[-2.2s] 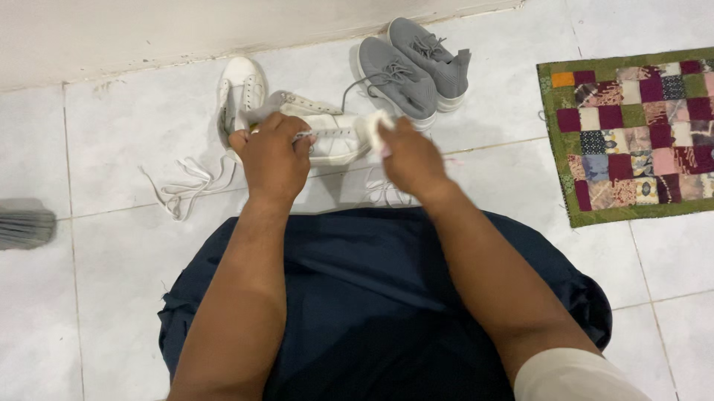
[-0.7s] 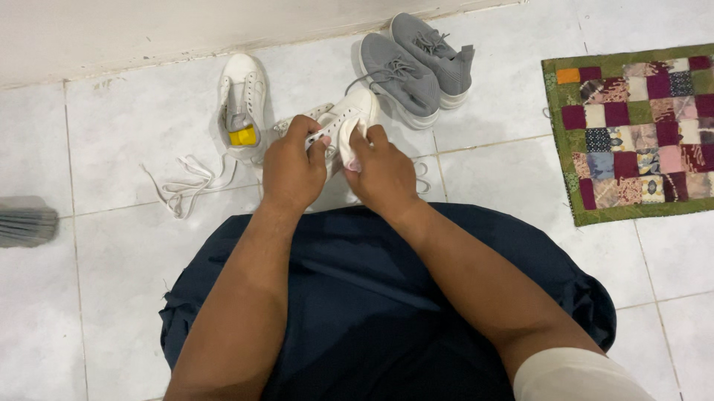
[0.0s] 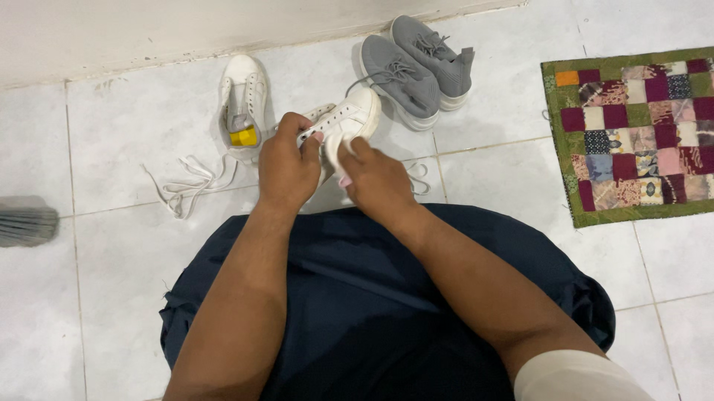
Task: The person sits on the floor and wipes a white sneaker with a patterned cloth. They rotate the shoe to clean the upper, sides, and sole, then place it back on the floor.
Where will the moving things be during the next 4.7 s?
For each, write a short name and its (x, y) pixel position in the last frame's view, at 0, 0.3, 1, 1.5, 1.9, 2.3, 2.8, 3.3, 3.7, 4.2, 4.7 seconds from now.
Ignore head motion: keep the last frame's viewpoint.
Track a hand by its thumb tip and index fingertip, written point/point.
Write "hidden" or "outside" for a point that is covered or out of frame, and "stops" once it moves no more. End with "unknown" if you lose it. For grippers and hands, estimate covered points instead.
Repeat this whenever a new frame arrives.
white unlaced sneaker: (332, 128) (331, 136) (334, 149) (340, 138) (348, 133) (340, 153) (341, 161) (332, 155) stops
white and pink patterned cloth: (338, 156) (368, 134) (404, 128) (395, 180) (398, 156) (382, 149) (375, 156) (352, 148) (355, 147) (360, 145) (357, 150)
left hand: (317, 135)/(308, 128) (320, 135)/(311, 129) (302, 135)/(295, 132) (279, 121)/(276, 119) (303, 122)/(303, 123) (319, 134)/(319, 130) (303, 117)/(312, 136) (325, 124)/(308, 111) (340, 134)/(292, 105) (346, 172)/(322, 121) (339, 171)/(324, 114)
right hand: (346, 184)/(340, 146) (370, 156)/(364, 124) (413, 130)/(395, 106) (391, 134)/(378, 105) (397, 143)/(381, 99) (371, 147)/(360, 125) (360, 140)/(363, 127) (359, 166)/(347, 137) (364, 159)/(347, 136) (370, 163)/(344, 132) (364, 166)/(348, 140)

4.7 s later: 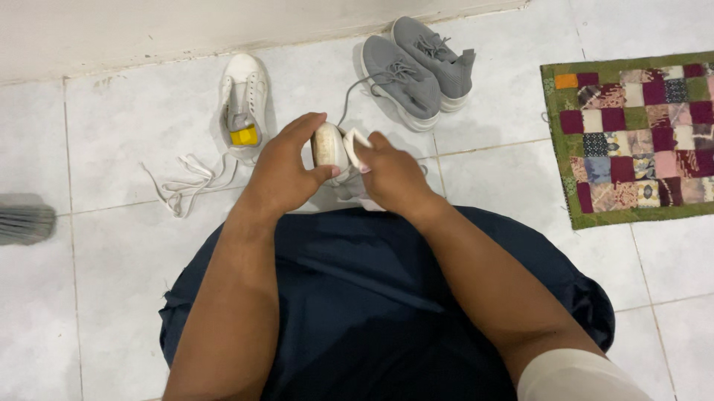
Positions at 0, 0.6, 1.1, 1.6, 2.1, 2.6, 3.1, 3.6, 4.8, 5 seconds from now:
white and pink patterned cloth: (357, 150) (354, 146) (366, 132) (358, 157) (354, 144) (344, 154) (347, 166) (361, 172) (362, 163) (361, 155)
left hand: (339, 171)/(324, 114) (345, 176)/(324, 114) (348, 177)/(333, 109) (349, 177)/(333, 114) (322, 161)/(308, 106) (331, 132)/(294, 107) stops
right hand: (364, 166)/(348, 140) (362, 166)/(354, 131) (375, 153)/(367, 111) (367, 168)/(355, 138) (358, 171)/(356, 139) (349, 165)/(351, 137) (353, 167)/(358, 144) (369, 169)/(371, 157) (360, 148)/(361, 140) (357, 161)/(357, 147)

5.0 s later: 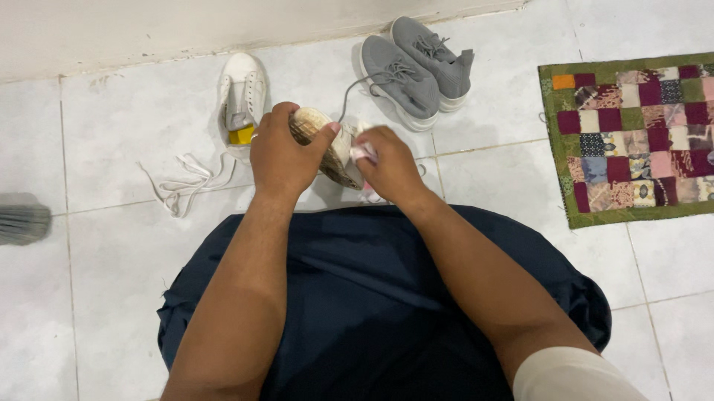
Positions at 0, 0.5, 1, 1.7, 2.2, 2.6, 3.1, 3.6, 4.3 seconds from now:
white unlaced sneaker: (332, 146) (334, 147) (335, 149) (337, 146) (334, 149) (333, 149) (331, 149) (329, 118) (332, 107)
white and pink patterned cloth: (364, 154) (363, 146) (361, 151) (375, 179) (375, 175) (372, 171) (365, 164) (370, 143) (389, 104)
left hand: (336, 128)/(295, 108) (336, 127)/(297, 109) (337, 130)/(297, 111) (335, 130)/(295, 112) (331, 128)/(292, 121) (328, 130)/(291, 116) (332, 134)/(280, 113) (315, 108)/(269, 87) (303, 113)/(252, 95)
right hand: (360, 160)/(360, 146) (360, 157)/(364, 133) (360, 162)/(359, 146) (370, 166)/(370, 153) (368, 162)/(368, 148) (367, 167)/(368, 153) (360, 165)/(358, 151) (367, 146)/(364, 127) (391, 120)/(397, 92)

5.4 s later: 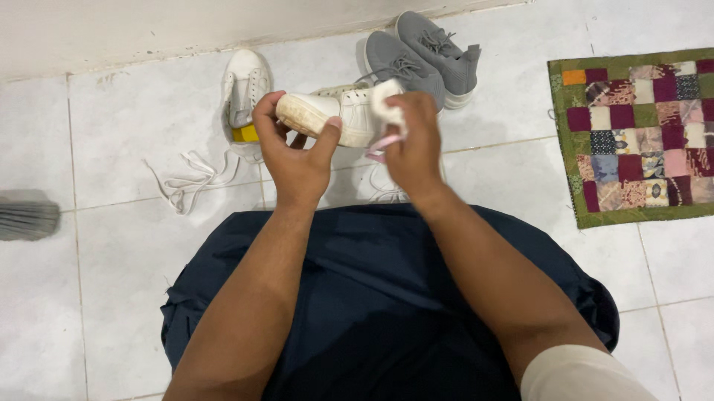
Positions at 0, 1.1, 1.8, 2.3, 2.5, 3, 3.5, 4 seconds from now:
white unlaced sneaker: (340, 116) (328, 125) (345, 140) stops
white and pink patterned cloth: (387, 111) (358, 130) (381, 147) (372, 172) (366, 160) (376, 154) (376, 153) (370, 176)
left hand: (336, 123)/(284, 94) (332, 125)/(287, 93) (351, 137)/(309, 100) (334, 143)/(294, 114) (337, 147)/(298, 113) (341, 145)/(306, 109) (342, 145)/(307, 106) (339, 142)/(302, 109)
right hand: (396, 127)/(386, 99) (362, 157)/(357, 123) (372, 152)/(376, 128) (369, 161)/(379, 153) (364, 152)/(368, 135) (372, 144)/(370, 125) (371, 156)/(379, 140) (376, 162)/(380, 153)

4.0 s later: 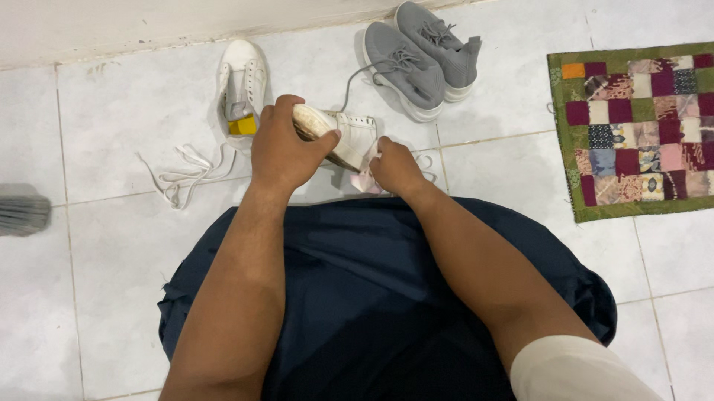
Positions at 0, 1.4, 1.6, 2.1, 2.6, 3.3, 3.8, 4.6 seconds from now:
white and pink patterned cloth: (367, 170) (374, 170) (357, 141) (355, 126) (357, 125) (349, 160) (353, 144) (382, 164)
left hand: (336, 136)/(299, 102) (334, 138)/(297, 100) (333, 139)/(298, 101) (336, 141)/(302, 102) (343, 142)/(309, 99) (311, 110)/(293, 99) (312, 114)/(295, 101) (318, 124)/(303, 99)
right hand: (373, 156)/(377, 147) (378, 147)/(382, 139) (356, 150)/(358, 128) (358, 149)/(351, 126) (360, 147)/(353, 125) (347, 158)/(348, 144) (357, 150)/(357, 136) (378, 143)/(379, 135)

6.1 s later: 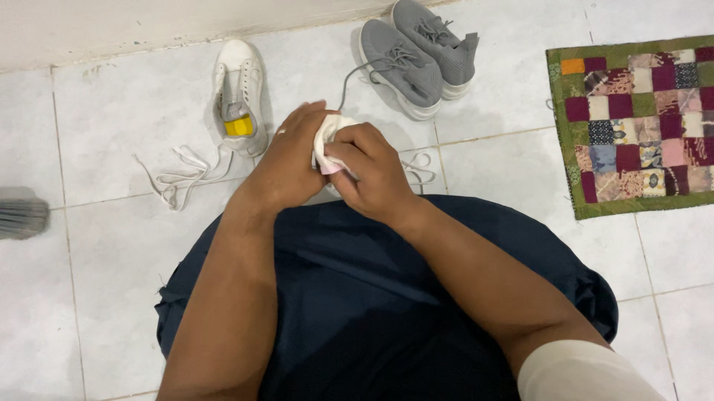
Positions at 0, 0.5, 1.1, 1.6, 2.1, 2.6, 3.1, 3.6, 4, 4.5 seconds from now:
white unlaced sneaker: hidden (347, 157) (331, 151) (328, 146) (321, 146) (299, 109) (329, 79) (323, 94) (311, 103) (300, 114)
white and pink patterned cloth: (330, 144) (411, 112) (373, 162) (375, 175) (352, 156) (384, 113) (321, 175) (420, 95) (416, 80) (359, 109)
left hand: (333, 169)/(334, 111) (315, 165)/(348, 115) (307, 144)/(300, 91) (308, 122)/(284, 90) (310, 112)/(265, 89) (222, 98)/(200, 99) (239, 98)/(268, 83) (221, 92)/(191, 84) (217, 92)/(242, 74) (256, 98)/(234, 74)
right hand: (332, 169)/(328, 150) (432, 76)/(431, 71) (369, 145)/(368, 133) (371, 157)/(367, 151) (348, 148)/(348, 128) (388, 100)/(382, 89) (336, 157)/(332, 131) (428, 85)/(420, 68) (407, 101)/(407, 83) (348, 143)/(350, 118)

